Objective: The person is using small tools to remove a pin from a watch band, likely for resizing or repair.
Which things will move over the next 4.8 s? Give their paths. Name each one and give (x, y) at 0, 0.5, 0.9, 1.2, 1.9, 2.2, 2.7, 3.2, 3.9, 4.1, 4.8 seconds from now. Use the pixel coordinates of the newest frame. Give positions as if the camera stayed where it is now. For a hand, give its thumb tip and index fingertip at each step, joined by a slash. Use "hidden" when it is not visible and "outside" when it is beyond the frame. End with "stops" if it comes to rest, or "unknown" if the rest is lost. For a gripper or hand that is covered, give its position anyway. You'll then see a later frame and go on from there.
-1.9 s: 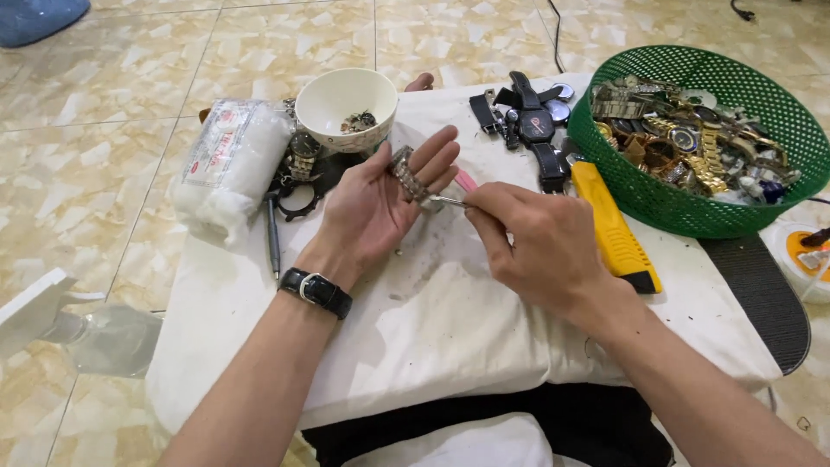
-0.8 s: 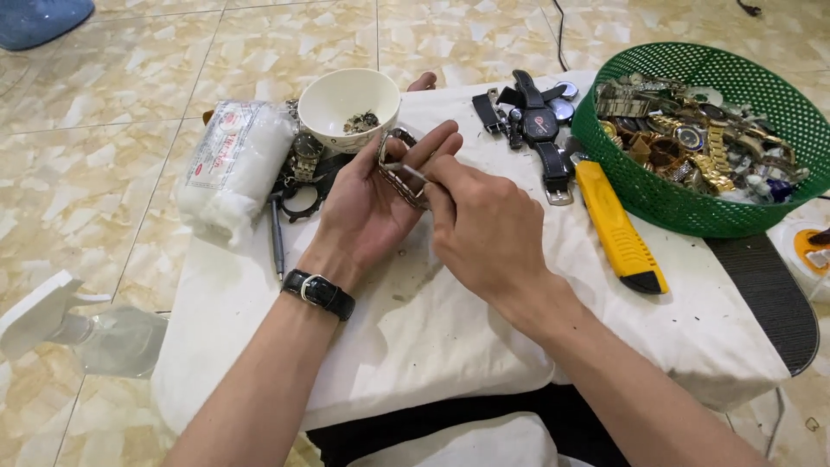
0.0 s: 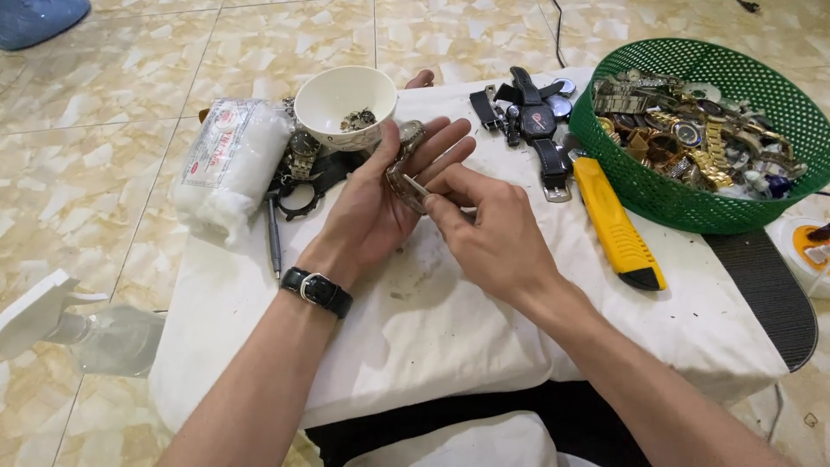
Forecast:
silver metal-band watch: (403, 161) (423, 172) (425, 151) (426, 167) (425, 173) (426, 181) (424, 180) (421, 181) (424, 181) (430, 180) (423, 182)
metal tweezers with cotton tip: (423, 191) (437, 173) (452, 163) (453, 171) (467, 174) (457, 174) (450, 179) (447, 180) (454, 173) (452, 171) (446, 169)
left hand: (386, 121)/(440, 115) (400, 127)/(481, 150) (435, 141)/(461, 143) (428, 142)/(459, 147) (400, 146)/(452, 150) (378, 122)/(456, 154) (370, 119)/(451, 146) (351, 116)/(450, 146) (408, 152)/(447, 149) (411, 150)/(445, 152) (393, 131)/(445, 160)
right hand: (435, 206)/(425, 204) (446, 191)/(434, 195) (455, 178)/(438, 179) (459, 189)/(442, 188) (470, 180)/(458, 178) (461, 176)/(451, 177) (459, 182)/(450, 188) (450, 182)/(445, 179) (452, 177)/(447, 168) (455, 176)/(448, 168) (459, 172)/(458, 171)

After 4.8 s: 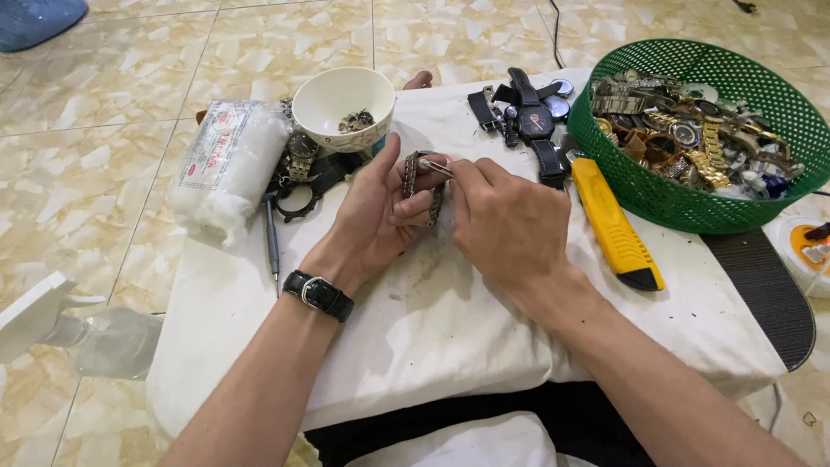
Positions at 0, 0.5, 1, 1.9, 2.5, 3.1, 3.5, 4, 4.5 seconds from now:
metal tweezers with cotton tip: (444, 169) (442, 170) (430, 178) (438, 185) (443, 192) (439, 198) (448, 182) (435, 178) (426, 187)
left hand: (390, 131)/(443, 159) (384, 128)/(443, 163) (356, 121)/(433, 141) (367, 123)/(452, 157) (374, 124)/(462, 168) (359, 122)/(459, 155) (351, 114)/(441, 144) (344, 113)/(436, 140) (343, 115)/(435, 147)
right hand: (457, 171)/(456, 170) (457, 180)/(454, 176) (433, 178)/(423, 187) (468, 194)/(462, 202) (473, 201)/(466, 207) (467, 209)/(451, 205) (460, 201)/(451, 186) (449, 192)/(455, 203) (447, 204)/(444, 206)

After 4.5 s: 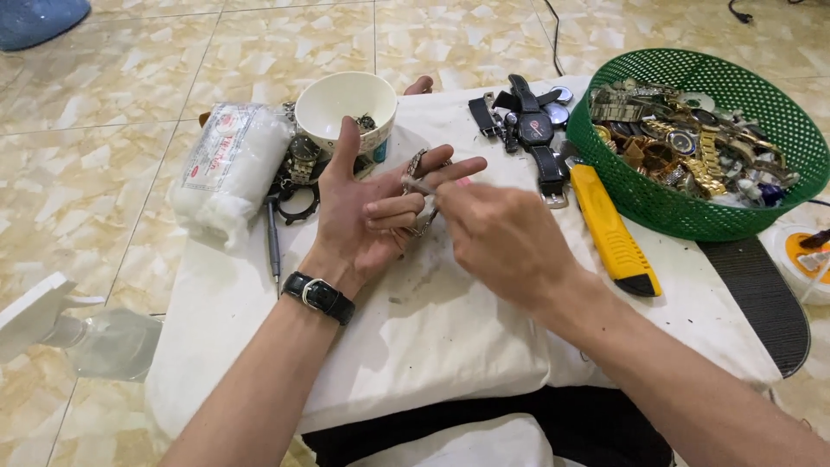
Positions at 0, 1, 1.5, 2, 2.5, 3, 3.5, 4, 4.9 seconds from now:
silver metal-band watch: (418, 185) (415, 188) (417, 184) (416, 180) (426, 192) (424, 192) (426, 193) (422, 183) (445, 163)
metal tweezers with cotton tip: (429, 189) (426, 194) (428, 192) (443, 179) (446, 183) (451, 186) (448, 194) (468, 162) (470, 148)
left hand: (347, 116)/(439, 149) (340, 111)/(438, 133) (344, 110)/(443, 147) (363, 115)/(411, 81) (368, 122)/(470, 163) (376, 123)/(465, 160) (373, 123)/(464, 165) (378, 129)/(445, 143) (420, 151)/(447, 158)
right hand: (450, 207)/(446, 208) (451, 207)/(451, 212) (447, 209)/(444, 214) (457, 194)/(454, 198) (456, 195)/(458, 203) (465, 198)/(459, 204) (463, 209)/(453, 210) (470, 184)/(456, 184) (481, 153)/(458, 164)

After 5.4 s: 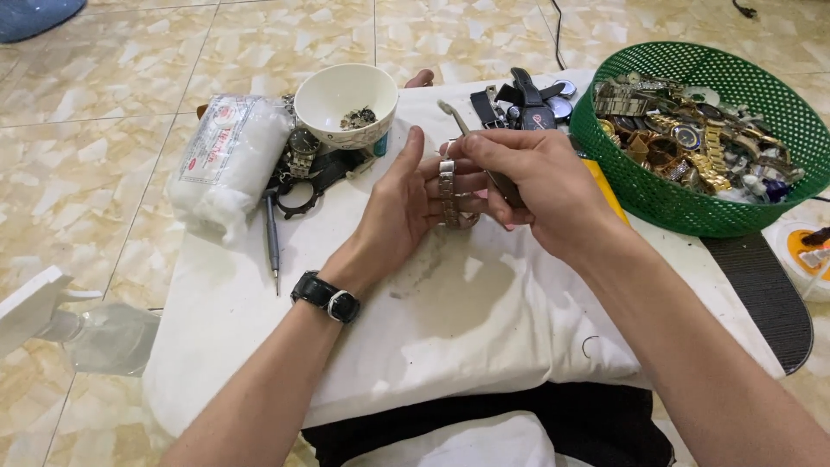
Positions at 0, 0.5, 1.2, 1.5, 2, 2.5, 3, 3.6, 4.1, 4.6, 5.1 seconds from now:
silver metal-band watch: (449, 185) (441, 181) (435, 185) (437, 185) (442, 191) (441, 191) (441, 191) (435, 188) (434, 189) (427, 186) (425, 185)
metal tweezers with cotton tip: (476, 147) (481, 159) (458, 193) (462, 185) (473, 160) (472, 160) (471, 160) (465, 167) (459, 172) (454, 170) (450, 180)
left hand: (412, 130)/(484, 165) (386, 116)/(465, 144) (371, 107)/(466, 154) (374, 109)/(469, 156) (386, 120)/(483, 162) (402, 127)/(476, 165) (397, 129)/(476, 165) (393, 130)/(473, 161) (391, 131)/(469, 163) (381, 128)/(458, 155) (375, 124)/(456, 150)
right hand: (471, 141)/(452, 156) (478, 168)/(468, 162) (484, 198)/(460, 192) (487, 194)/(464, 181) (492, 171)/(474, 161) (490, 171)/(472, 158) (485, 171)/(469, 160) (480, 180)/(465, 164) (476, 182)/(467, 178) (469, 175)/(460, 180) (468, 184)/(458, 187)

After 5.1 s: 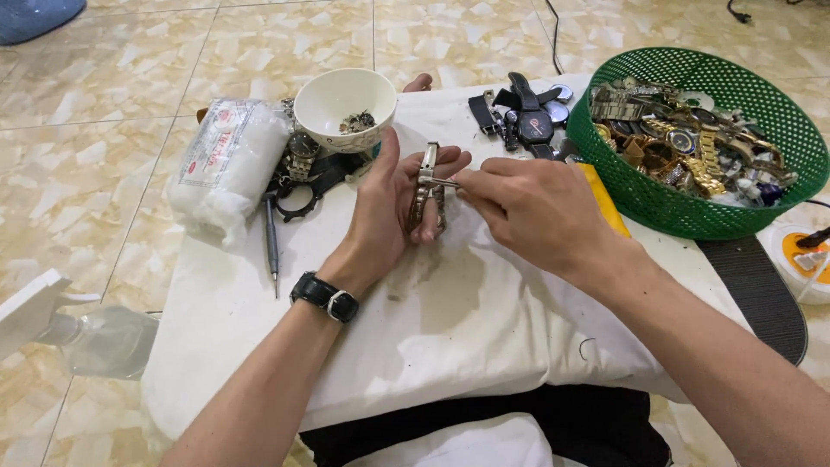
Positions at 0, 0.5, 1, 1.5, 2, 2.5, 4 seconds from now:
metal tweezers with cotton tip: (450, 183) (448, 176) (448, 186) (451, 186) (453, 186) (453, 184) (481, 161)
left hand: (376, 128)/(455, 154) (378, 127)/(455, 157) (383, 126)/(456, 156) (379, 128)/(456, 156) (379, 125)/(457, 154) (372, 126)/(455, 151) (444, 181)/(460, 160)
right hand: (468, 187)/(458, 190) (466, 183)/(465, 191) (464, 192)/(460, 196) (465, 190)/(464, 198) (468, 194)/(464, 197) (467, 189)/(473, 204) (494, 168)/(472, 161)

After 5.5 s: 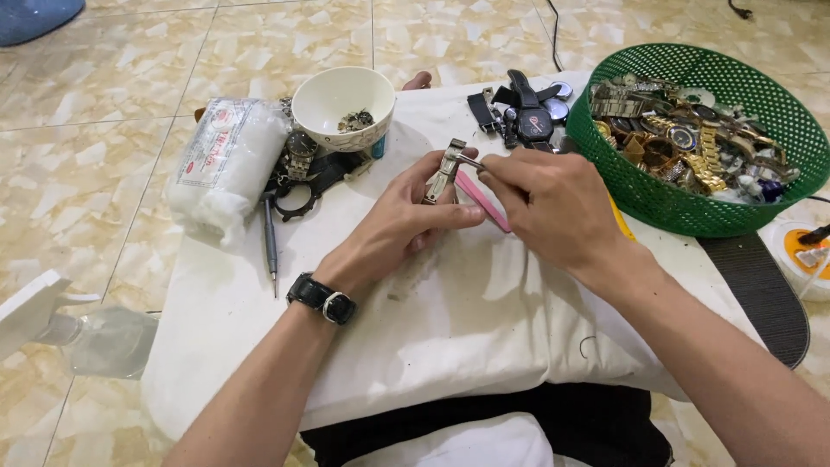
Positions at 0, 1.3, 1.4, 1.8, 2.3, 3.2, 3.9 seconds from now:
silver metal-band watch: (442, 175) (444, 171) (443, 171) (444, 175) (442, 170) (434, 168) (413, 164)
metal tweezers with cotton tip: (475, 163) (476, 160) (476, 160) (472, 166) (477, 171) (479, 192) (492, 172)
left hand: (479, 218)/(473, 161) (468, 187)/(467, 157) (466, 189)/(467, 157) (466, 198)/(465, 161) (453, 163)/(466, 153) (468, 187)/(459, 139) (442, 169)/(433, 132)
right hand: (487, 167)/(473, 172) (490, 166)/(479, 165) (490, 166)/(482, 165) (494, 166)/(486, 181) (490, 171)/(477, 178) (482, 190)/(485, 212) (488, 189)/(465, 147)

